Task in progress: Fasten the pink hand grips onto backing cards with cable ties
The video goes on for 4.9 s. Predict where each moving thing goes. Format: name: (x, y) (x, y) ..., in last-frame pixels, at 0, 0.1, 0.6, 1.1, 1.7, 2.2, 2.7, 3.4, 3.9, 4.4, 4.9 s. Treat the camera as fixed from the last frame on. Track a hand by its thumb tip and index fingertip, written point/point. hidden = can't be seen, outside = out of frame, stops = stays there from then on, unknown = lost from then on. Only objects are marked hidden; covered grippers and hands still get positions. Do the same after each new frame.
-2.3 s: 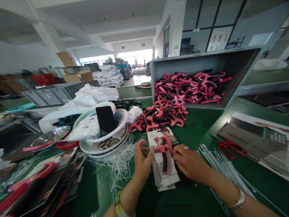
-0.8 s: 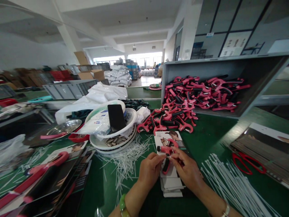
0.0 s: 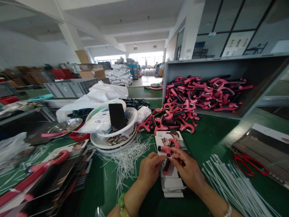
pink and black hand grip: (170, 155) (170, 155) (169, 155) (170, 155) (172, 153) (172, 153) (173, 155) stops
printed backing card: (171, 155) (171, 155) (171, 156) (172, 158) (176, 155) (177, 155) (178, 158) stops
red-handled scissors: (246, 162) (246, 162) (246, 162) (246, 162) (246, 162) (246, 162) (246, 162) (218, 163) (192, 158) (190, 157) (196, 167)
left hand: (161, 160)/(166, 157) (160, 160)/(167, 157) (167, 160)/(170, 159) (170, 162)/(173, 160) (163, 160)/(162, 156) (169, 158)/(165, 154) (166, 159)/(164, 157) (176, 159)/(175, 159) (174, 155)/(174, 160) (175, 156)/(175, 160) (160, 150)/(156, 146)
right hand: (173, 158)/(170, 149) (173, 158)/(170, 150) (171, 160)/(166, 151) (178, 158)/(175, 159) (174, 163)/(171, 167) (177, 166)/(172, 169) (195, 157)/(192, 159) (223, 167)/(216, 156) (201, 162)/(190, 153) (193, 158)/(185, 152) (194, 176)/(191, 167)

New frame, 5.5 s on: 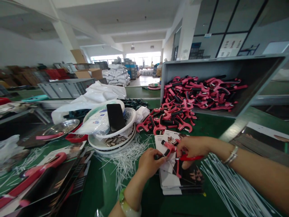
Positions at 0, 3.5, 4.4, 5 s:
pink and black hand grip: (173, 154) (49, 161) stops
printed backing card: (177, 156) (53, 169) stops
red-handled scissors: (184, 157) (250, 167) stops
white cable tie: hidden (225, 173) (192, 161) (183, 165)
left hand: (165, 157)/(162, 157) (176, 162)/(167, 154) (171, 160)/(164, 150) (180, 169)/(177, 160)
right hand: (185, 171)/(183, 162) (230, 176)/(229, 179) (199, 165)/(195, 160) (190, 170)/(183, 168)

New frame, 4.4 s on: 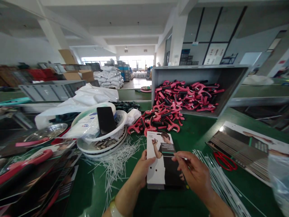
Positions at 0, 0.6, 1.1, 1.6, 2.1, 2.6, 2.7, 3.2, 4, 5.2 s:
printed backing card: (163, 158) (165, 160) (170, 166) (157, 157) (143, 153) (162, 157) (165, 158) (168, 160) (162, 157) (164, 153)
white cable tie: (174, 157) (167, 161) (164, 153) (161, 146) (149, 153) (163, 146) (167, 148) (168, 157) (166, 152) (165, 155)
left hand: (157, 158)/(152, 150) (164, 165)/(163, 157) (161, 169)/(163, 160) (149, 160)/(154, 160) (145, 155)/(147, 153) (154, 160)/(156, 155) (155, 160)/(156, 153) (161, 163)/(160, 152) (155, 158)/(149, 146) (154, 166)/(150, 147)
right hand: (179, 160)/(176, 156) (173, 165)/(167, 164) unknown

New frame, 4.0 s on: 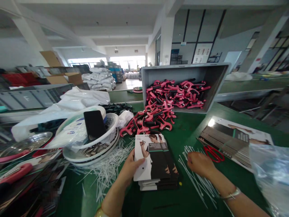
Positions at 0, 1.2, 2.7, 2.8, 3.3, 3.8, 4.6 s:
printed backing card: (154, 157) (156, 152) (154, 150) (154, 150) (154, 155) (153, 156) (164, 150)
white cable tie: hidden (167, 167) (158, 159) (158, 159) (161, 163) (156, 161) (171, 151)
left hand: (147, 158)/(141, 147) (146, 167)/(142, 148) (152, 163)/(153, 161) (154, 164)/(153, 162) (153, 167)/(154, 167) (152, 161)/(155, 156) (170, 153)/(169, 151)
right hand: (191, 161)/(191, 164) (160, 151)/(162, 152) (161, 161)/(156, 161) (163, 161)/(156, 160) (162, 159)/(161, 162) (159, 172)/(155, 161) (173, 155)/(167, 152)

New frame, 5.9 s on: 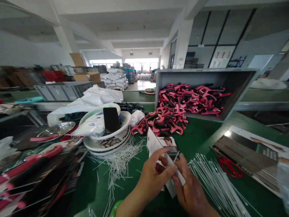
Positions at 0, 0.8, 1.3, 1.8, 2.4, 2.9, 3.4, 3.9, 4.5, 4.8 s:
white cable tie: hidden (169, 161) (169, 161) hidden hidden (164, 156) (164, 153) stops
white cable tie: (175, 159) (170, 171) (170, 171) (170, 171) (170, 171) (170, 171) (170, 171) (170, 171) (170, 171) hidden
pink and black hand grip: hidden hidden (167, 117) (162, 151) (162, 160) stops
left hand: (174, 166)/(167, 154) (154, 165)/(155, 166) (154, 169)/(153, 160) (157, 173)/(150, 151) (154, 158)/(153, 151) (164, 146)/(164, 145) (161, 151)/(164, 152) (161, 152)/(165, 152) (163, 150)/(164, 152) (160, 149)/(163, 149)
right hand: (174, 176)/(181, 156) (161, 125)/(155, 123) (164, 117)/(164, 115) (162, 157)/(159, 145) (171, 163)/(165, 156) (166, 158)/(164, 158) (162, 153)/(163, 158) (163, 153)/(164, 158) (163, 154)/(163, 154) (165, 152)/(162, 153)

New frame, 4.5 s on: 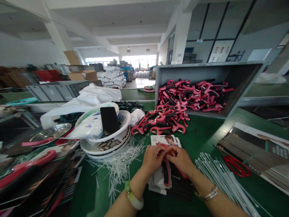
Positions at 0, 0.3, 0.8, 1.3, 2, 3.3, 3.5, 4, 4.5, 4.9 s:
white cable tie: (175, 177) hidden hidden hidden hidden (162, 168) (162, 167) (163, 165) stops
left hand: (166, 151)/(167, 153) (164, 150)/(166, 150) (162, 148)/(164, 150) (162, 155)/(162, 151) (166, 155)/(165, 152) (152, 167)/(151, 167) (154, 167)/(153, 164) (156, 168)/(162, 165) stops
right hand: (166, 155)/(167, 155) (168, 153)/(165, 155) (166, 152)/(161, 151) (167, 153)/(164, 154) (171, 163)/(168, 167) (184, 184)/(177, 183) (180, 187)/(175, 185) (167, 166)/(165, 166) (169, 168)/(166, 166) (167, 168)/(165, 167)

